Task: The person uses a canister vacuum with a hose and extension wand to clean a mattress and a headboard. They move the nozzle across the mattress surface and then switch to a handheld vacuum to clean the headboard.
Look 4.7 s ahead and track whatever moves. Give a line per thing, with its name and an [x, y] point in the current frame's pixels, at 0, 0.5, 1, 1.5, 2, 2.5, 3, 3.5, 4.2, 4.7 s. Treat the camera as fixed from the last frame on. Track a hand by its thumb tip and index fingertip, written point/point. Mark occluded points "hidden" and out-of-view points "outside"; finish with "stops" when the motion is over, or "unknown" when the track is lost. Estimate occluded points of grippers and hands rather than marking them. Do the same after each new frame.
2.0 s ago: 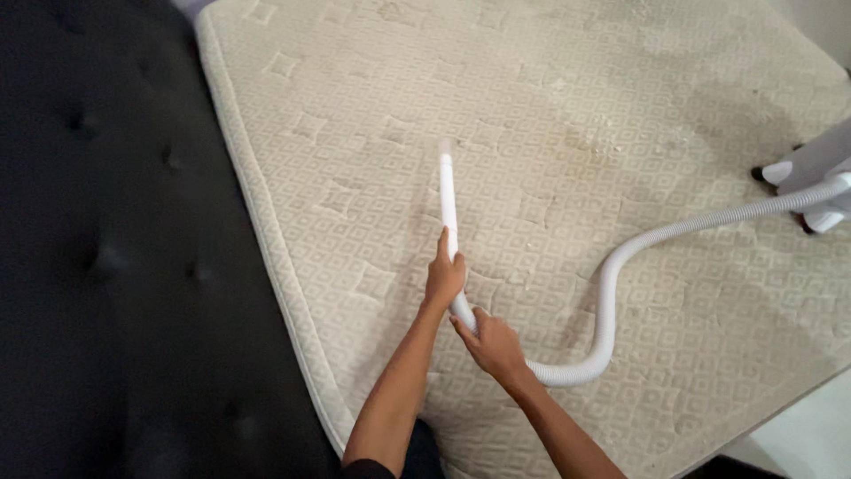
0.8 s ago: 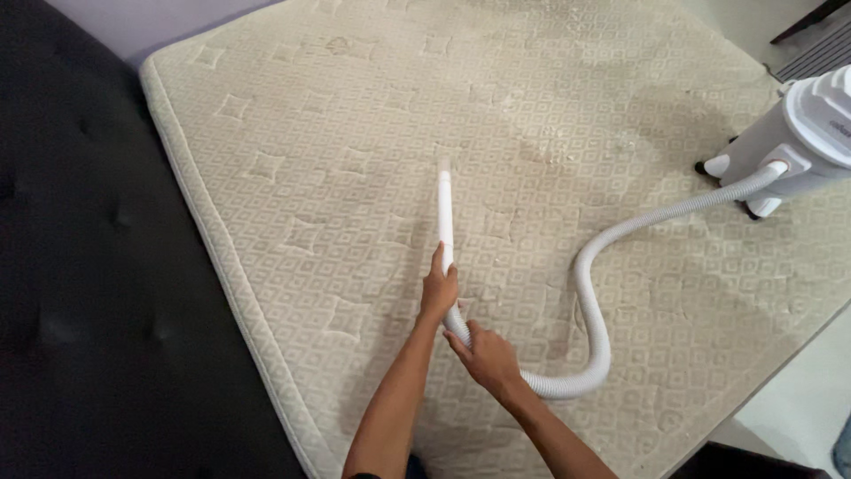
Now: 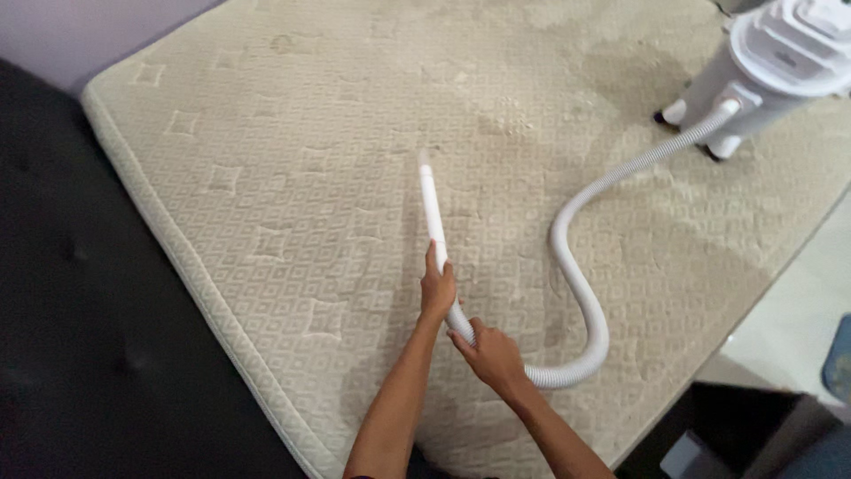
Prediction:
white vacuum hose with wand: [437, 242] [455, 273] [492, 303] [494, 305] [480, 336] [502, 358] [547, 379] [540, 365] [561, 305] [568, 287]
left hand: [449, 262]/[430, 239] [465, 296]/[445, 272] [504, 327]/[477, 302] [506, 329]/[484, 301] [497, 366]/[472, 334] [514, 410]/[490, 355] [552, 425]/[532, 369] [542, 410]/[525, 351] [565, 343]/[547, 306] [573, 322]/[551, 286]
right hand: [451, 334]/[472, 336] [477, 388]/[492, 372] [531, 422]/[535, 415] [533, 434]/[534, 409] [565, 420]/[564, 401] [644, 415]/[636, 414] [684, 451]/[680, 448] [665, 424]/[660, 421] [651, 360]/[649, 348] [687, 341]/[686, 335]

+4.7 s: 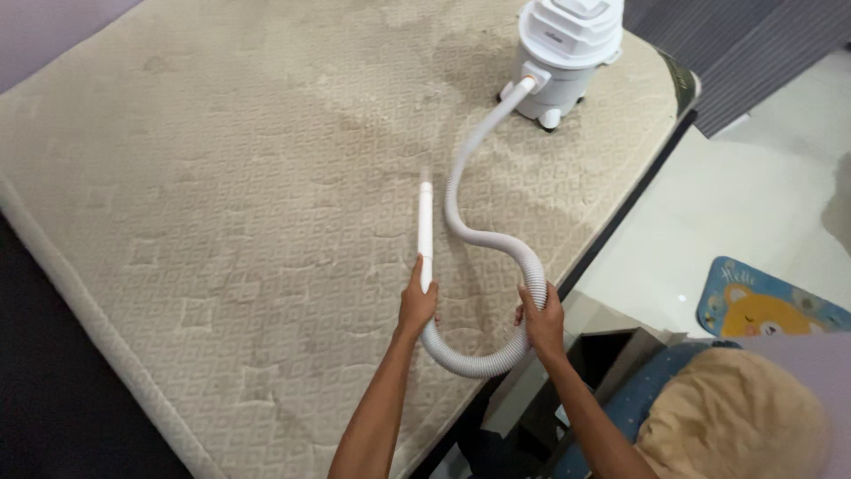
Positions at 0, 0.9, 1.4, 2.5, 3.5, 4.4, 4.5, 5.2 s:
white vacuum hose with wand: [425, 253] [397, 326] [394, 298] [374, 321] [384, 264] [401, 255] [403, 256] [384, 210]
left hand: [434, 284]/[417, 255] [392, 369]/[386, 327] [393, 333]/[385, 297] [376, 355]/[364, 319] [383, 301]/[369, 265] [407, 285]/[391, 259] [409, 286]/[394, 259] [400, 232]/[378, 216]
right hand: [522, 287]/[527, 283] [469, 402]/[483, 389] [471, 374]/[483, 370] [474, 400]/[486, 394] [470, 318]/[489, 291] [488, 296]/[491, 293] [488, 302]/[493, 294] [495, 219]/[495, 200]

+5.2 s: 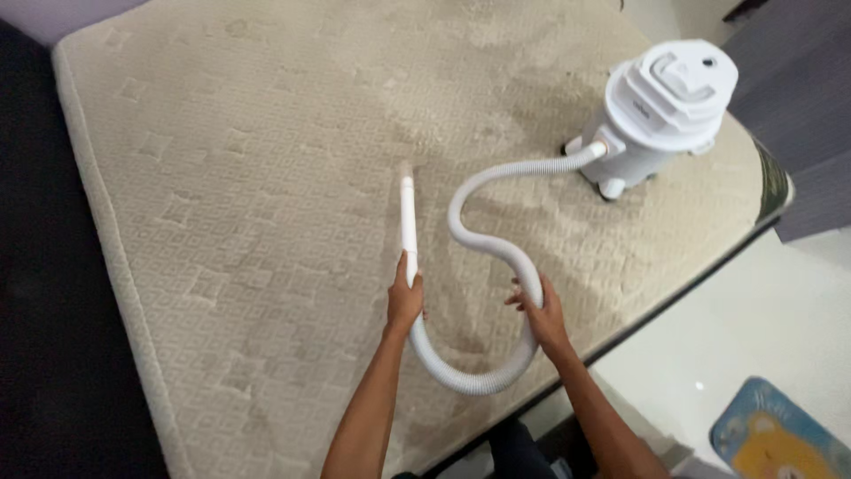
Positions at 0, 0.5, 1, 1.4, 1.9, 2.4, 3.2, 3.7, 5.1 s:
white vacuum hose with wand: [410, 247] [427, 204] [435, 232] [440, 270] [454, 234] [456, 214] [477, 274] [478, 272] [453, 248]
left hand: [420, 274]/[403, 251] [440, 229]/[419, 208] [446, 262]/[427, 233] [447, 302]/[432, 268] [459, 261]/[446, 234] [463, 242]/[448, 216] [473, 308]/[466, 273] [473, 296]/[469, 271] [455, 275]/[449, 251]
right hand: [521, 289]/[528, 267] [568, 229]/[577, 209] [574, 283]/[591, 265] [564, 368]/[589, 356] [586, 315]/[578, 324] [534, 316]/[538, 305] [590, 378]/[576, 380] [592, 370]/[588, 380] [557, 315]/[545, 318]

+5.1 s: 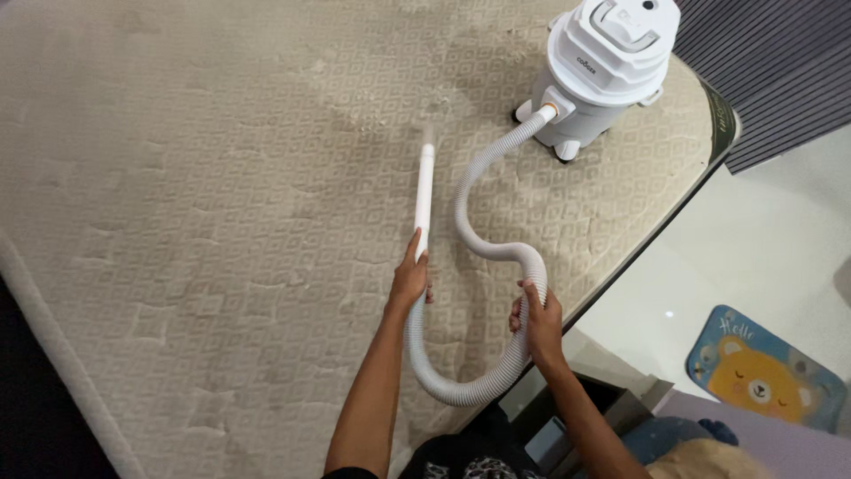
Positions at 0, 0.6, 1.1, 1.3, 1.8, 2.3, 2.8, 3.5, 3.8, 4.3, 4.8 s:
white vacuum hose with wand: [422, 226] [392, 276] [407, 232] [412, 213] [413, 193] [393, 226] [372, 267] [415, 211] [431, 190] [451, 163] [475, 111]
left hand: [426, 253]/[418, 230] [398, 304]/[379, 272] [413, 260]/[400, 236] [418, 244]/[406, 220] [419, 224]/[405, 200] [399, 253]/[389, 227] [381, 295]/[362, 269] [422, 241]/[415, 236] [443, 215]/[431, 208] [464, 191]/[453, 179] [486, 137]/[474, 127]
right hand: [529, 282]/[518, 286] [534, 341]/[523, 337] [537, 288]/[526, 287] [531, 269]/[524, 271] [528, 257]/[520, 260] [528, 302]/[518, 302] [528, 341]/[518, 337] [506, 296]/[526, 272] [539, 266]/[539, 245] [598, 225]/[574, 220] [621, 192]/[629, 159]

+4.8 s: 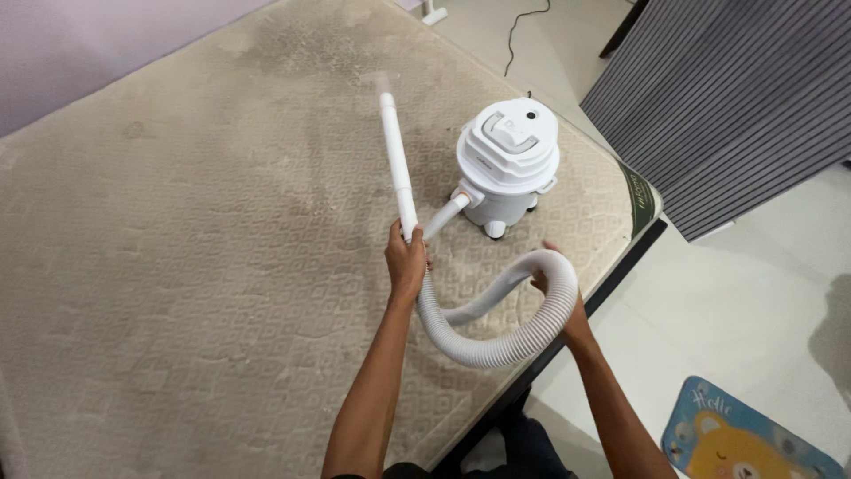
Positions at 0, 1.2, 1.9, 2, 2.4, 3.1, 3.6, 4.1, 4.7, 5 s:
white canister vacuum: [507, 162] [507, 162] [507, 162] [507, 162] [507, 162] [507, 162] [507, 162] [507, 162] [544, 177] [561, 178]
white vacuum hose with wand: [407, 209] [437, 182] [435, 174] [433, 175] [472, 179] [433, 219] [434, 237] [441, 249] [459, 261] [471, 270]
left hand: [419, 229]/[411, 220] [454, 192]/[436, 190] [444, 190]/[436, 178] [440, 191]/[436, 180] [460, 194]/[450, 171] [457, 174]/[446, 145] [459, 188]/[448, 165] [462, 191]/[450, 169] [482, 198]/[470, 175] [494, 204]/[482, 180]
right hand: [535, 275]/[542, 245] [530, 156]/[530, 136] [586, 277]/[552, 253] [590, 263]/[563, 240] [586, 201]/[573, 175] [547, 116]/[541, 102] [534, 140]/[531, 130] [509, 211]/[499, 165] [525, 163]/[528, 176] [542, 161]/[542, 170]

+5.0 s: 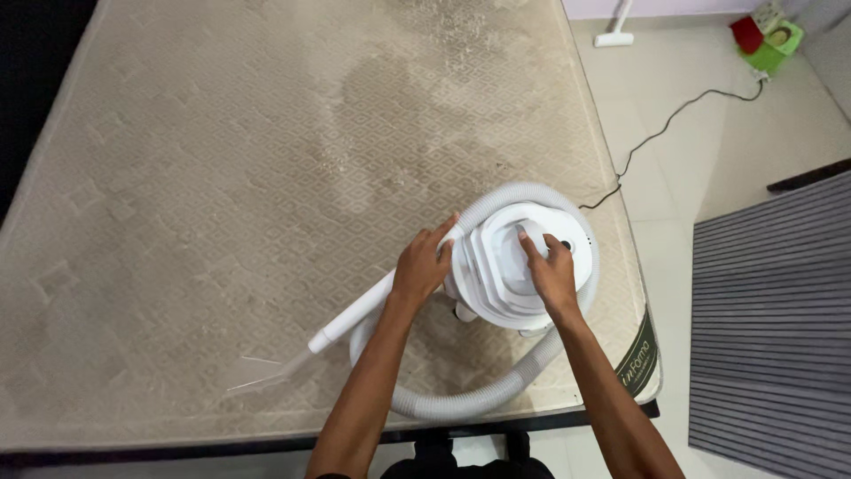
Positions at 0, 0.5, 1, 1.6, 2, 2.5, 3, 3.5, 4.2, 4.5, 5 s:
white canister vacuum: [519, 266] [550, 278] [573, 301] [623, 350] [667, 393] [715, 328] [768, 253] [797, 193] [793, 143] [776, 124] [764, 116]
white vacuum hose with wand: [379, 291] [408, 332] [454, 392] outside outside [608, 431] [668, 322] [667, 219] [664, 131] [652, 111] [656, 97]
left hand: [451, 245]/[454, 214] [472, 270]/[469, 240] [502, 314]/[495, 285] [554, 382]/[544, 346] [592, 404]/[584, 365] [644, 341]/[639, 306] [705, 256]/[702, 225] [722, 173]/[728, 145] [727, 113]/[738, 93] [712, 96]/[727, 73] [711, 88]/[724, 70]
right hand: [521, 235]/[526, 245] [549, 246]/[548, 245] [561, 291]/[563, 278] [608, 351]/[602, 323] [661, 368]/[639, 340] [709, 304]/[684, 290] [768, 229]/[742, 227] [809, 163]/[784, 167] [814, 117]/[787, 125] [796, 100]/[773, 110] [783, 100]/[769, 110]

